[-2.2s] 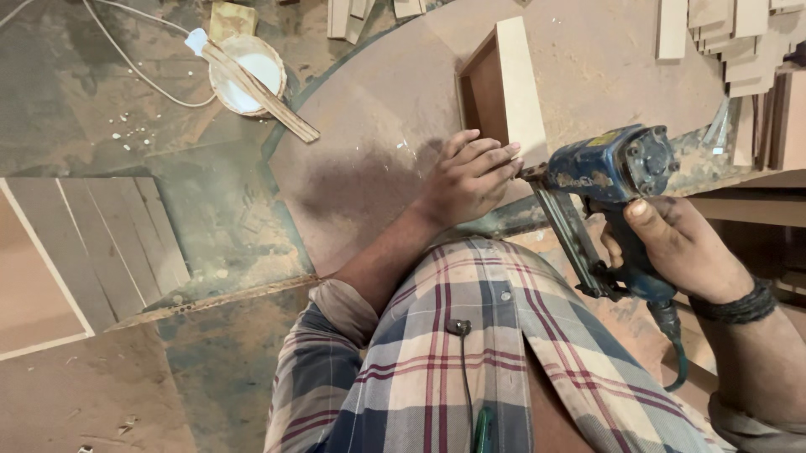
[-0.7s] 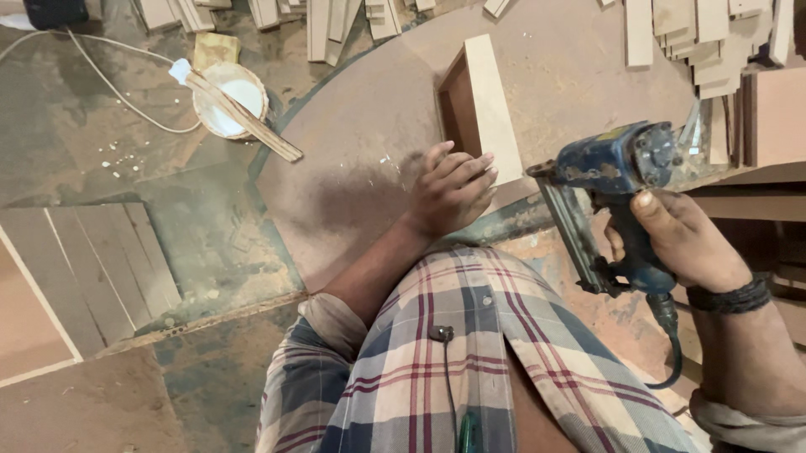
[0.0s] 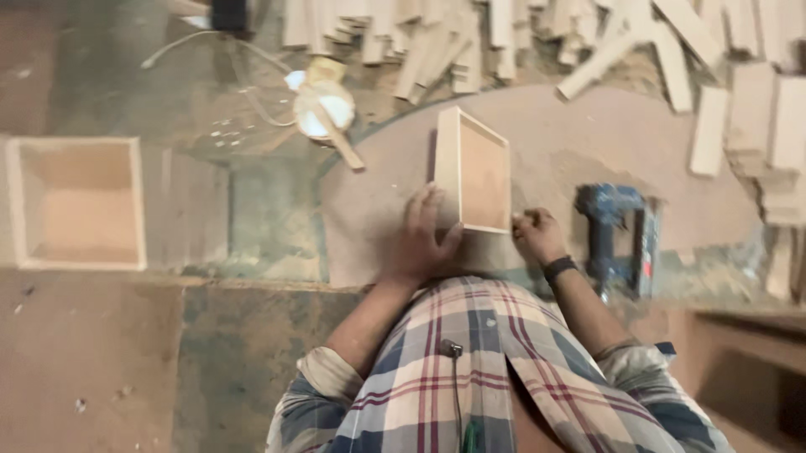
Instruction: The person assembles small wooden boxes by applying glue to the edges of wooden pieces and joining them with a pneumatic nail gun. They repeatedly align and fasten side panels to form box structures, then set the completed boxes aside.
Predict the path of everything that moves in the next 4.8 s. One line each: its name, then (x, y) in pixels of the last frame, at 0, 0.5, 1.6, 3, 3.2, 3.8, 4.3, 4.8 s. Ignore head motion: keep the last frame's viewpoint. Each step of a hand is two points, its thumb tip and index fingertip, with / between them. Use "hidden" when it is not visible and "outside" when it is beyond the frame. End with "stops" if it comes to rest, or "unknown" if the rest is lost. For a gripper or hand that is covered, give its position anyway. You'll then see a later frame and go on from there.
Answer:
shallow wooden box: (471, 171) (517, 187) (477, 155) (476, 158) (473, 162) (472, 165) (466, 164) (442, 160)
blue pneumatic nail gun: (615, 233) (615, 233) (615, 233) (615, 233) (615, 233) (642, 234) (607, 293) (541, 266)
left hand: (464, 226)/(441, 189) (475, 231)/(474, 205) (485, 246)/(489, 230) (472, 243)/(463, 244) (469, 248)/(454, 230) (472, 245)/(469, 244) (470, 248)/(473, 235) (454, 237)/(455, 236)
right hand: (514, 207)/(517, 206) (539, 246)/(537, 217) (511, 246)/(494, 227) (513, 243)/(500, 227) (525, 240)/(520, 216) (616, 255)/(669, 223) (608, 295)/(616, 313) (555, 269)/(560, 302)

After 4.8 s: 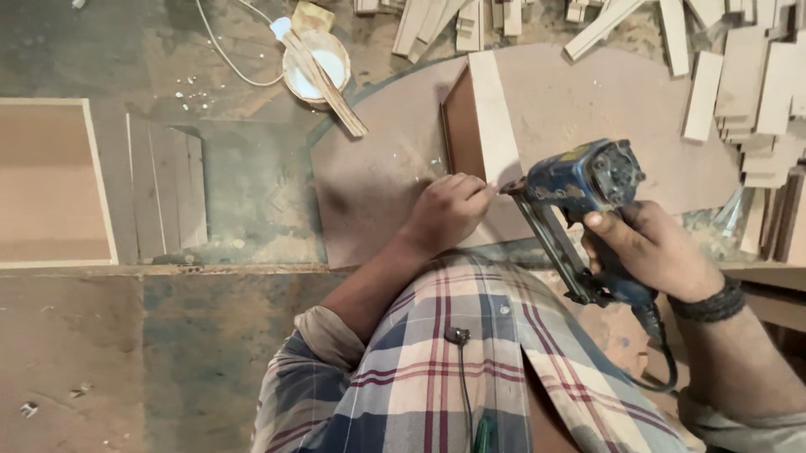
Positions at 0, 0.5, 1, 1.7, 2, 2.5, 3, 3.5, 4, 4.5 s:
shallow wooden box: (481, 123) (474, 119) (475, 119) (475, 118) (475, 119) (475, 121) (476, 124) (477, 130) (462, 154) (529, 171)
blue pneumatic nail gun: (586, 211) (579, 211) (576, 208) (573, 209) (582, 209) (587, 212) (596, 217) (620, 214) (605, 193) (630, 202)
left hand: (491, 194)/(491, 193) (487, 191)/(491, 181) (490, 193)/(492, 187) (488, 196)/(492, 188) (486, 195)/(490, 187) (488, 197)/(491, 188) (489, 197)/(490, 189) (484, 208)/(481, 195) (429, 199)/(422, 188) (445, 215)/(466, 192)
right hand: (587, 215)/(587, 244) (588, 219)/(589, 249) (582, 219)/(585, 246) (580, 224)/(581, 247) (591, 218)/(588, 238) (601, 219)/(591, 232) (611, 222)/(599, 242) (633, 212)/(624, 228) (569, 180)/(576, 167) (617, 168)/(577, 166)

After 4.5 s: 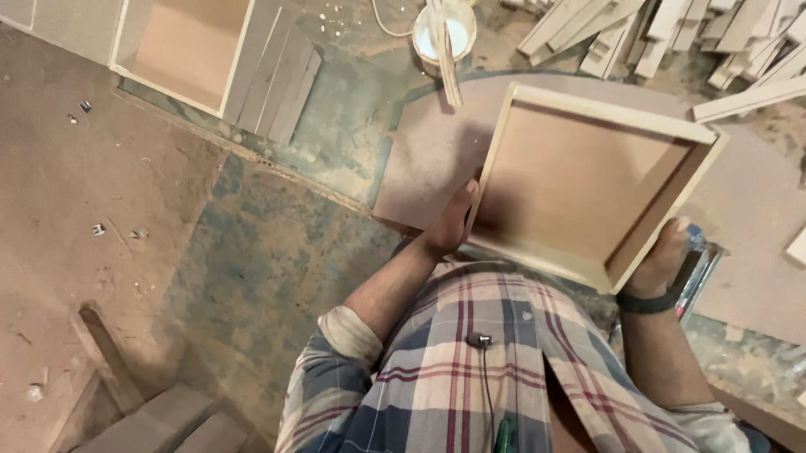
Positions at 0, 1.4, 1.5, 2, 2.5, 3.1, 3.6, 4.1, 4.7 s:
shallow wooden box: (586, 186) (580, 153) (575, 153) (586, 149) (585, 150) (582, 147) (588, 142) stops
blue pneumatic nail gun: (690, 267) (690, 267) (690, 267) (690, 267) (690, 267) (690, 267) (690, 267) (690, 267) (663, 252)
left hand: (478, 189)/(511, 178) (540, 137)/(583, 103) (547, 166)/(561, 135) (554, 222)/(559, 211) (548, 224)/(558, 214) (545, 222)/(557, 213) (567, 229)/(550, 218) (563, 220)/(557, 217) (556, 221)/(557, 216)
right hand: (686, 224)/(643, 208) (535, 227)/(535, 216) (547, 229)/(558, 215) (573, 228)/(580, 217) (577, 224)/(581, 228) (566, 231)/(575, 220) (732, 448)/outside outside (635, 270)/(698, 258)

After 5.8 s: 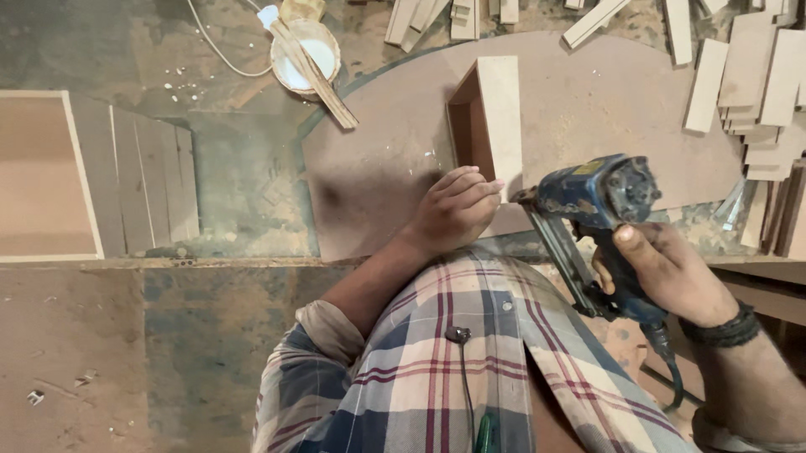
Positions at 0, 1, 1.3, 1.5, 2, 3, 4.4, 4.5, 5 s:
shallow wooden box: (489, 126) (486, 129) (487, 128) (476, 132) (505, 149) (498, 119) stops
blue pneumatic nail gun: (594, 224) (594, 230) (603, 231) (620, 217) (612, 187) stops
left hand: (495, 205)/(497, 199) (498, 207)/(498, 185) (495, 207)/(499, 185) (482, 205)/(476, 175) (447, 173)/(444, 156) (487, 201)/(483, 191) (486, 200)/(485, 189) (484, 202)/(485, 188) (485, 194)/(479, 191)
right hand: (620, 230)/(600, 261) (621, 233)/(601, 262) (630, 231)/(609, 258) (629, 212)/(621, 226) (567, 178)/(569, 156) (511, 200)/(514, 183) (500, 196)/(510, 182) (496, 193)/(509, 181) (508, 197)/(505, 180)

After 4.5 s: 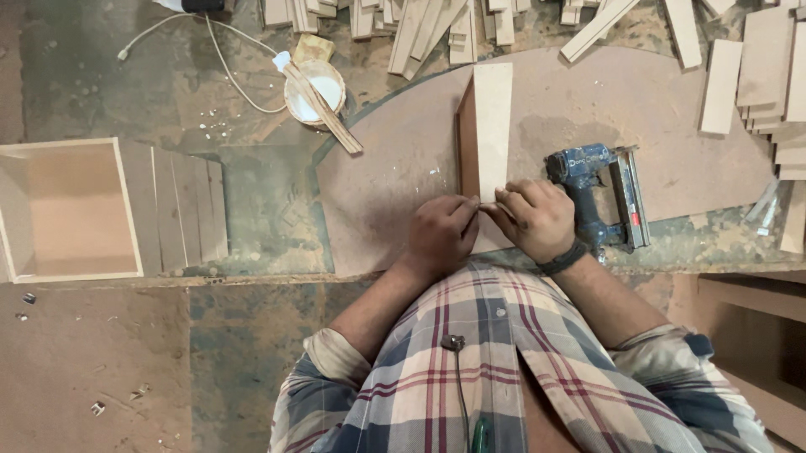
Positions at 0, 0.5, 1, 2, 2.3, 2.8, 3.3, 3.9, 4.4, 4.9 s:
shallow wooden box: (486, 132) (484, 134) (484, 134) (485, 130) (486, 133) (486, 131) (475, 133) stops
blue pneumatic nail gun: (598, 194) (598, 194) (598, 194) (598, 194) (598, 192) (565, 250) (567, 225) (567, 225) (570, 223) (564, 227)
right hand: (488, 206)/(499, 194) (501, 209)/(496, 193) (506, 209)/(496, 195) (531, 203)/(540, 172) (565, 210)/(606, 164) (565, 241)/(569, 253) (589, 238)/(584, 269) (590, 233)/(589, 265) (594, 231)/(582, 255) (583, 235)/(582, 268)

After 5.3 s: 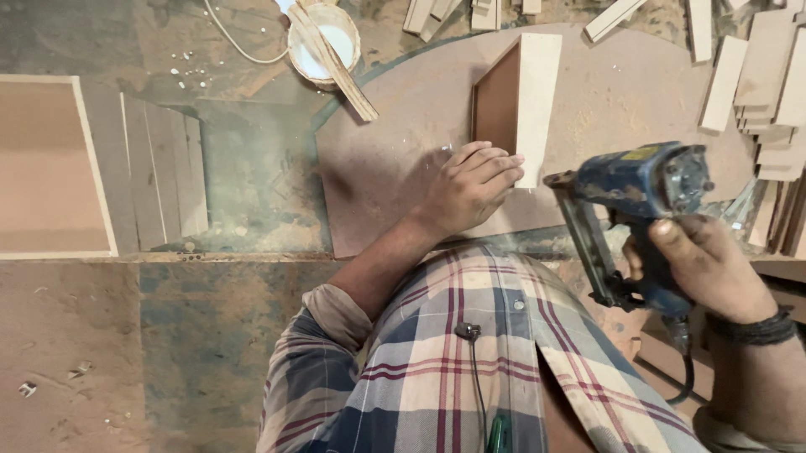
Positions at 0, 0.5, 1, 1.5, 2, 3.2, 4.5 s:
shallow wooden box: (519, 108) (478, 112) (473, 151) (111, 180) (16, 155) (5, 148) (13, 146)
blue pneumatic nail gun: (632, 216) (611, 182) (606, 192) hidden hidden hidden hidden
left hand: (512, 189)/(518, 173) (469, 154)/(438, 92) (404, 178)/(391, 145) outside (73, 231)/(23, 239) (55, 231)/(2, 238) (21, 241)/outside
right hand: (654, 224)/(628, 237) (577, 188)/(603, 168) (526, 162)/(518, 151) (223, 175)/(194, 128) (152, 144)/(32, 45) (130, 127)/(36, 27) (118, 142)/(61, 69)

